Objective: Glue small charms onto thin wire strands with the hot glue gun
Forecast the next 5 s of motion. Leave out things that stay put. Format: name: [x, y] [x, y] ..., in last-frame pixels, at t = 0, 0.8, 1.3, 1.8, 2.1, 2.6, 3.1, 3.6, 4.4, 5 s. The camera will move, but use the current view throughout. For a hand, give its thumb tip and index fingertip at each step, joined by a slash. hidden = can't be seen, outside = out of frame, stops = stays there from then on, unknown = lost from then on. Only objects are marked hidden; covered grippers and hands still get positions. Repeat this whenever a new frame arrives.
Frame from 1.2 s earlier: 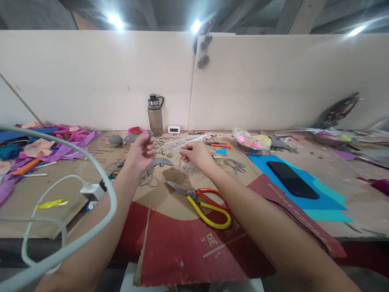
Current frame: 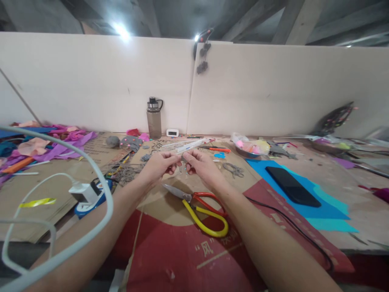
blue hot glue gun: hidden [203, 164] [207, 142] [198, 149] stops
small gray felt charm: [181, 157] [181, 146] [175, 147] [172, 147] stops
left hand: [183, 157]/[180, 164] [182, 146]/[177, 150] [175, 147]/[173, 150] [172, 146]/[170, 152] stops
right hand: [183, 155]/[185, 161] [204, 168]/[204, 169] [201, 153]/[200, 149] [195, 159]/[195, 155] stops

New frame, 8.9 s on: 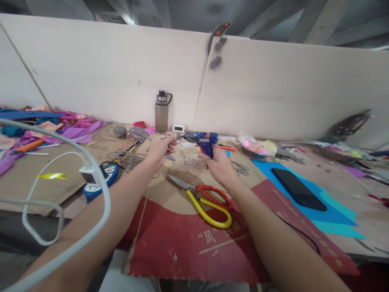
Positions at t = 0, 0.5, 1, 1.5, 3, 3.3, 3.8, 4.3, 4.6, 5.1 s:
blue hot glue gun: [205, 140] [205, 140] [205, 141] [205, 141] [209, 141] [208, 143] [209, 145] [213, 143] [215, 145] [212, 153]
small gray felt charm: [178, 135] [178, 135] [179, 135] [177, 136] [179, 136] [180, 136] [177, 138] [157, 127] [166, 132] [174, 136]
left hand: [178, 135]/[175, 141] [178, 135]/[175, 141] [179, 135]/[175, 141] [177, 135]/[175, 139] [179, 135]/[176, 141] [180, 135]/[178, 141] [176, 137]/[174, 142] [155, 128]/[156, 131] [165, 133]/[164, 136] [173, 137]/[171, 140]
right hand: [201, 153]/[201, 149] [201, 153]/[200, 149] [201, 153]/[200, 149] [201, 154]/[200, 149] [202, 153]/[205, 151] [203, 154]/[206, 152] [208, 151]/[207, 151] [210, 149]/[210, 150] [212, 150]/[212, 151] [211, 162]/[214, 162]

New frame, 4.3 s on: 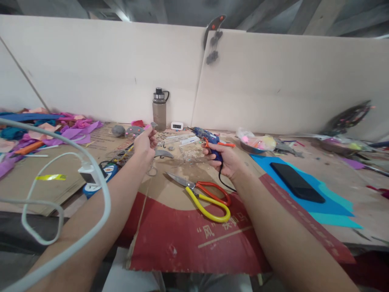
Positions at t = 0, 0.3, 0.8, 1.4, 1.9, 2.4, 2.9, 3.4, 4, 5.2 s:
blue hot glue gun: [210, 140] [213, 141] [211, 150] [215, 135] [208, 137] [208, 138] [208, 138] [208, 138] [208, 139] [208, 143]
small gray felt charm: [154, 125] [164, 130] [172, 134] [175, 137] stops
left hand: [152, 126]/[153, 129] [162, 131]/[162, 134] [171, 135]/[169, 138] [174, 137]/[173, 140] [178, 136]/[176, 140] stops
right hand: [207, 146]/[207, 146] [210, 146]/[210, 148] [209, 159]/[212, 158] [208, 146]/[210, 144] [200, 150]/[204, 148] stops

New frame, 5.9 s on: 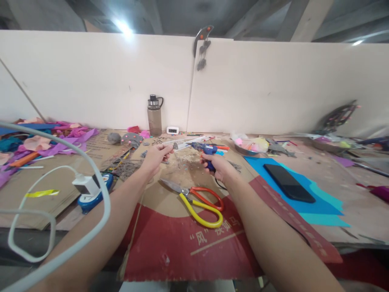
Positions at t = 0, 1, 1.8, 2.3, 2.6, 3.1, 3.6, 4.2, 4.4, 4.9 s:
blue hot glue gun: [207, 151] [196, 155] stops
small gray felt charm: [175, 146] [184, 147] [189, 153] [187, 152] [189, 152] [190, 155] [188, 156] [186, 152] [187, 153] [189, 156]
left hand: [175, 145]/[173, 151] [182, 147]/[180, 154] [188, 152]/[184, 158] [185, 150]/[181, 156] [187, 152]/[182, 158] [188, 152]/[187, 159] [188, 154]/[186, 159] [185, 150]/[181, 156] [185, 150]/[182, 156] [190, 162]/[187, 165]
right hand: [201, 155]/[202, 158] [197, 150]/[194, 153] [193, 149]/[195, 156] [204, 143]/[205, 155] [195, 147]/[195, 154] [194, 150]/[196, 156] [192, 151]/[195, 157] [191, 153]/[189, 156] [190, 154]/[190, 156] [193, 152]/[193, 156]

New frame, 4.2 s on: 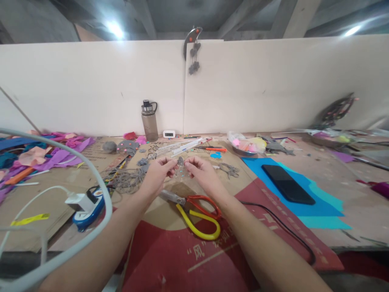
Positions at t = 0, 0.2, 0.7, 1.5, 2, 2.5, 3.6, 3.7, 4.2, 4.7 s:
left hand: [179, 160]/[176, 166] [180, 160]/[177, 166] [186, 172]/[183, 175] [178, 160]/[177, 165] [179, 160]/[179, 164] [177, 160]/[178, 164] [181, 163]/[181, 167] [181, 165]/[181, 168] [184, 170]/[186, 170] [180, 161]/[179, 164]
right hand: [185, 163]/[185, 166] [185, 164]/[185, 166] [187, 161]/[188, 166] [189, 161]/[184, 160] [187, 163]/[180, 160] [185, 166]/[176, 163] [189, 161]/[187, 163] [188, 162]/[186, 164] [190, 164]/[188, 166] [197, 161]/[197, 163]

